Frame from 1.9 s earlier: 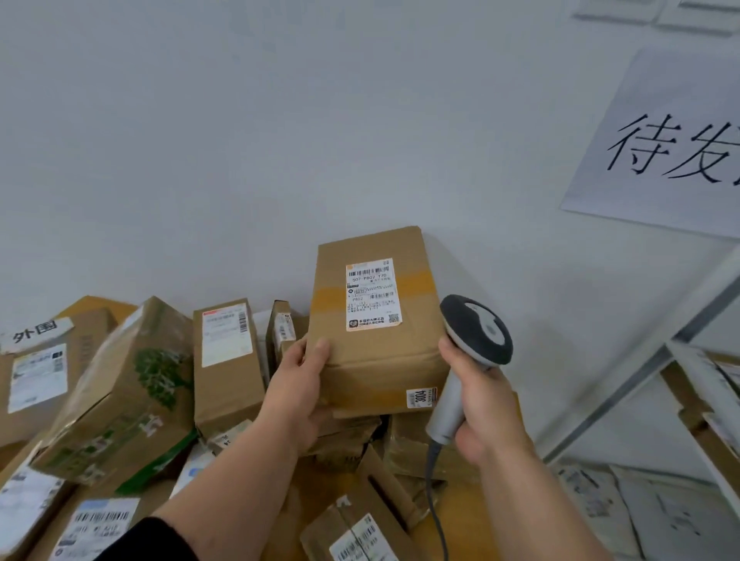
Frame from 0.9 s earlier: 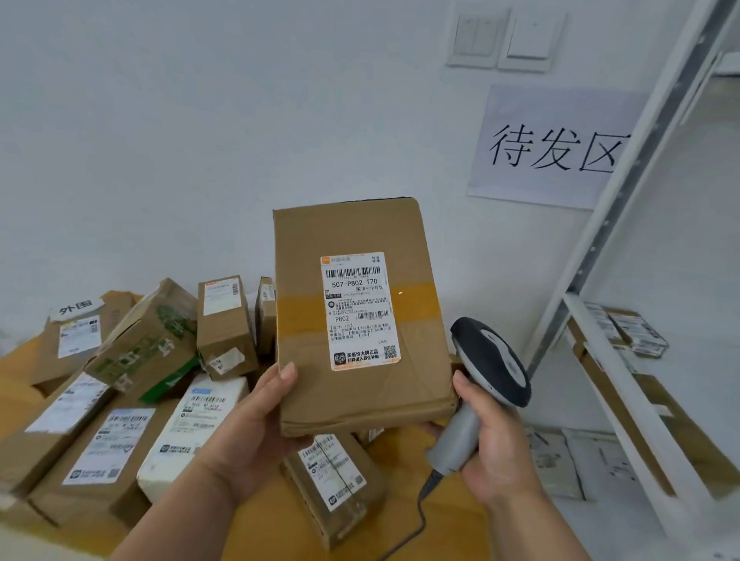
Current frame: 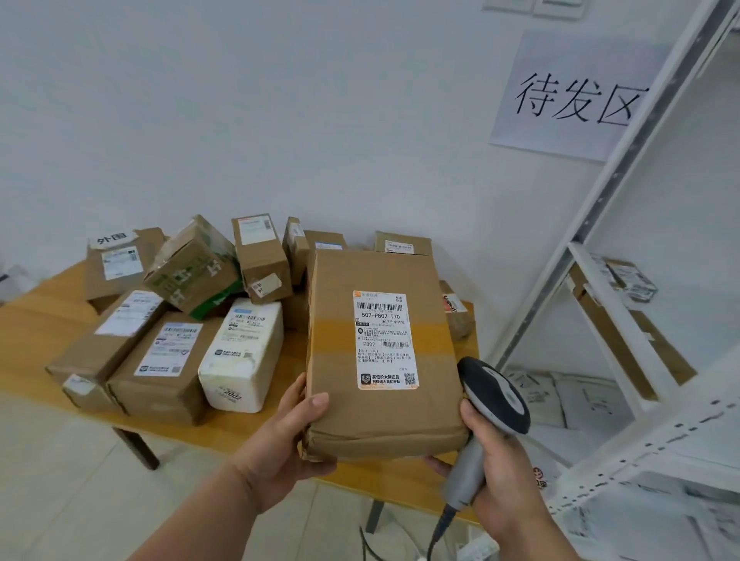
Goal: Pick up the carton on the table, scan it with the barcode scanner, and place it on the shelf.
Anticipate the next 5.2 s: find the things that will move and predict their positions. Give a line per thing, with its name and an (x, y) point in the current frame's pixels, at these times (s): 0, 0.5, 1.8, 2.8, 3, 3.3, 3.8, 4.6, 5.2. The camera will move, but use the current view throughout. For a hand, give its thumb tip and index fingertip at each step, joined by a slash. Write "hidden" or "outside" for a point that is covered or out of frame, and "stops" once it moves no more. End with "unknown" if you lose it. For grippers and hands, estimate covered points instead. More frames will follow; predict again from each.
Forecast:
large carton with yellow tape: (384, 350) (371, 325) (371, 324) (402, 351) (413, 367) (433, 398) outside outside outside
gray and black barcode scanner: (488, 416) (474, 370) (458, 376) (511, 377) (537, 403) (581, 470) outside outside outside
left hand: (337, 412)/(334, 368) (343, 386)/(307, 338) (343, 387)/(305, 339) (396, 427)/(327, 365) (413, 452)/(337, 378) (424, 497)/(345, 404) outside/(440, 531) outside outside
right hand: (454, 397)/(461, 386) (444, 378)/(440, 389) (420, 389)/(425, 404) (471, 393)/(485, 411) (499, 413)/(515, 436) (533, 472)/(563, 518) outside outside outside

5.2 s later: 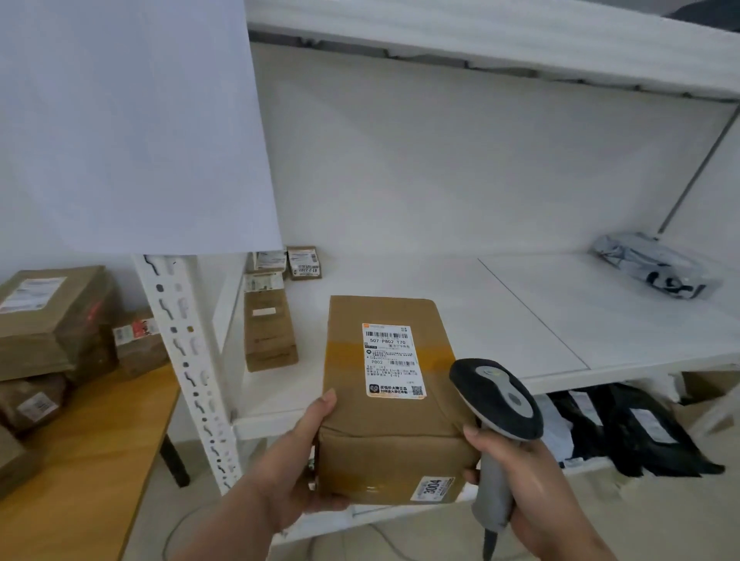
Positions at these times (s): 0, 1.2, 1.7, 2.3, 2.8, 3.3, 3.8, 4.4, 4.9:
large carton with yellow tape: (391, 397) (345, 238) (361, 230) (487, 270) (630, 287) (672, 274) (697, 249) (692, 222) (713, 215)
gray and black barcode scanner: (497, 422) (384, 279) (400, 277) (529, 324) (652, 328) (714, 304) (721, 270) (687, 247) (690, 248)
left hand: (337, 394)/(343, 420) (290, 281)/(284, 299) (311, 277)/(310, 286) (427, 302)/(422, 312) (548, 307)/(534, 321) (623, 296)/(591, 303) (650, 272)/(626, 281) (634, 250)/(624, 253) (655, 258)/(629, 251)
right hand: (458, 430)/(467, 409) (364, 287)/(368, 276) (381, 286)/(385, 275) (502, 325)/(507, 318) (624, 328)/(624, 324) (688, 303)/(690, 305) (702, 270)/(702, 272) (673, 242)/(669, 246) (676, 247)/(672, 246)

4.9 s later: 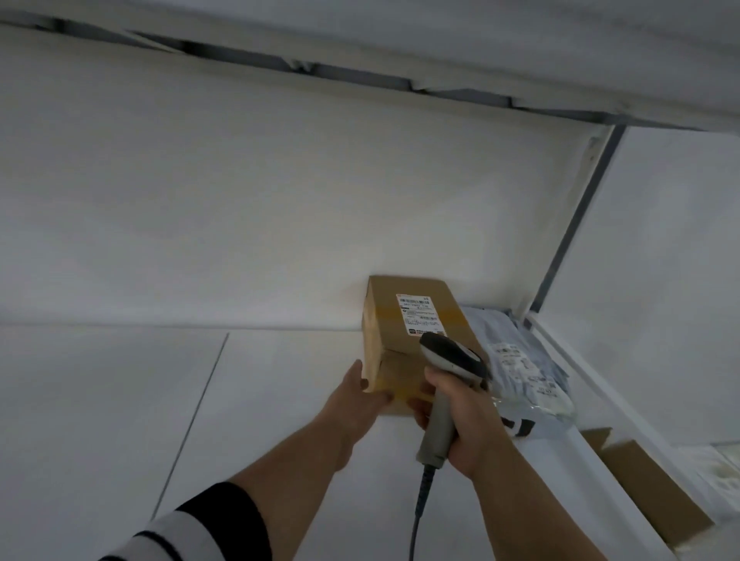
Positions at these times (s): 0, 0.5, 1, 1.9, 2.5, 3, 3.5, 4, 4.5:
large carton with yellow tape: (414, 338) (397, 348) stops
gray and black barcode scanner: (450, 379) outside hidden hidden hidden outside outside outside hidden
left hand: (392, 390)/(373, 364) outside unknown
right hand: (421, 375)/(427, 370) outside unknown

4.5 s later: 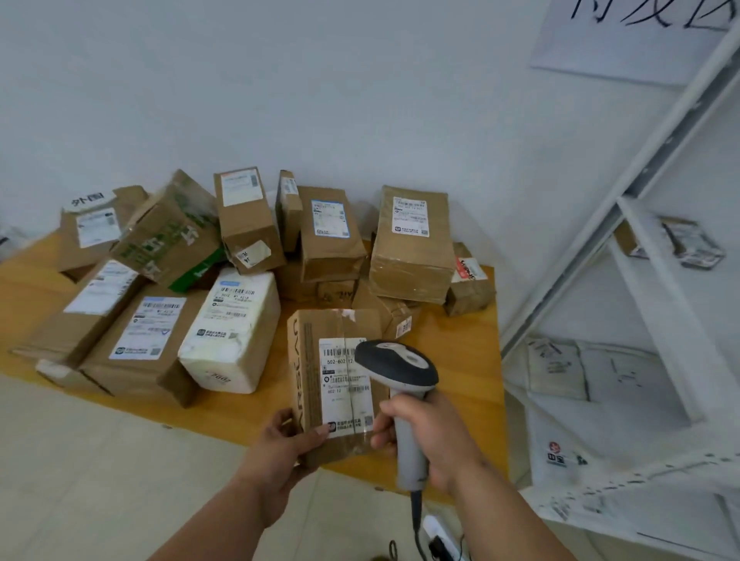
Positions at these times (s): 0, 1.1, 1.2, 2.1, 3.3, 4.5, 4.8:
small flat carton with black lettering: (338, 384) (378, 412) (383, 414) (426, 436) outside outside outside
gray and black barcode scanner: (400, 387) (496, 478) (513, 492) outside outside outside outside
left hand: (331, 432)/(311, 408) (378, 492)/(344, 445) (384, 496)/(349, 447) (437, 530)/(392, 475) outside outside outside
right hand: (382, 410)/(376, 418) (468, 512)/(478, 530) (484, 533)/(490, 539) outside outside outside outside

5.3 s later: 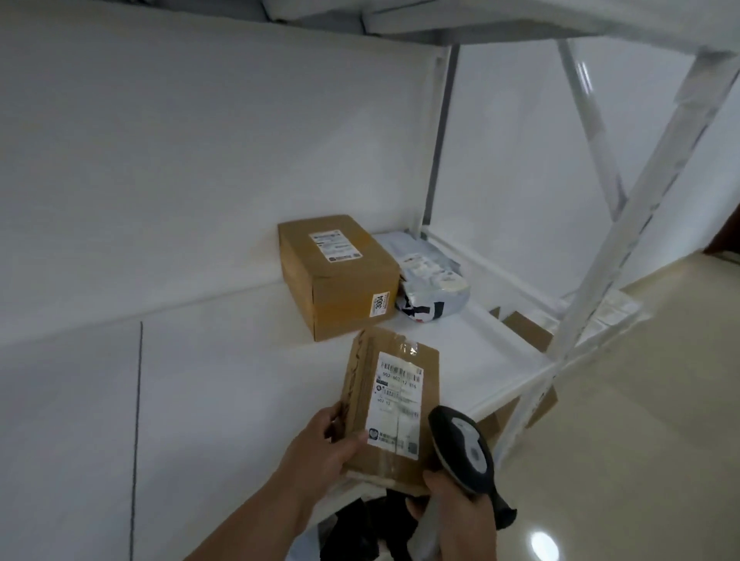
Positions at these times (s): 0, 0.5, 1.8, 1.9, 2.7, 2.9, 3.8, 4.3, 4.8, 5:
small flat carton with black lettering: (391, 407) (473, 347) (504, 331) (502, 333) hidden hidden hidden hidden hidden hidden
gray and black barcode scanner: (457, 467) (544, 373) (527, 371) (500, 377) hidden hidden hidden hidden hidden hidden
left hand: (365, 424)/(345, 397) (461, 386)/(458, 374) (439, 404)/(413, 379) (411, 415)/(386, 391) unknown
right hand: (417, 475)/(433, 451) (513, 373)/(516, 364) (497, 368)/(503, 360) (471, 375)/(475, 371) unknown

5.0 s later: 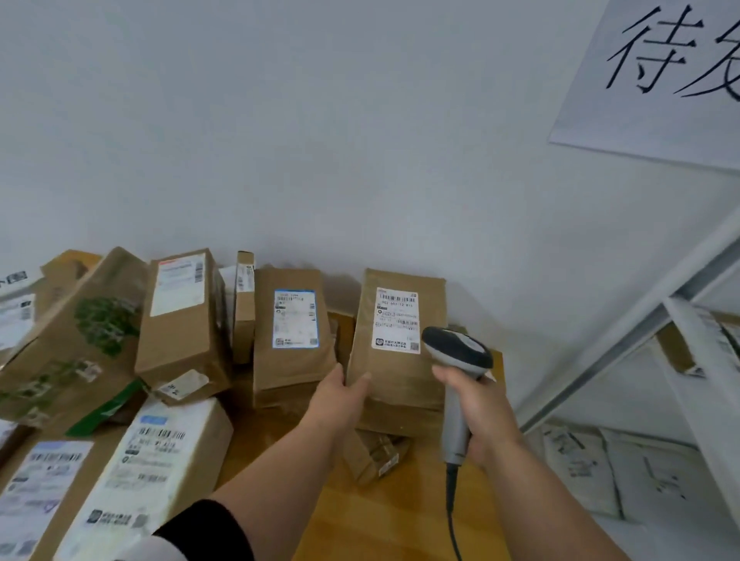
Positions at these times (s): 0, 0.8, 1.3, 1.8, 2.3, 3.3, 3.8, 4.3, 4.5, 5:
medium carton with clear tape: (399, 347) (415, 420) (419, 471) (386, 474) (389, 480) (395, 479) (403, 501) (437, 558) outside outside
gray and black barcode scanner: (457, 370) (597, 525) outside outside outside outside outside outside outside hidden
left hand: (368, 371)/(342, 362) outside/(402, 499) outside/(357, 545) outside/(319, 544) outside/(320, 539) outside/(327, 546) outside outside outside outside
right hand: (429, 365)/(443, 365) (550, 537)/(538, 491) outside outside outside outside outside outside outside unknown

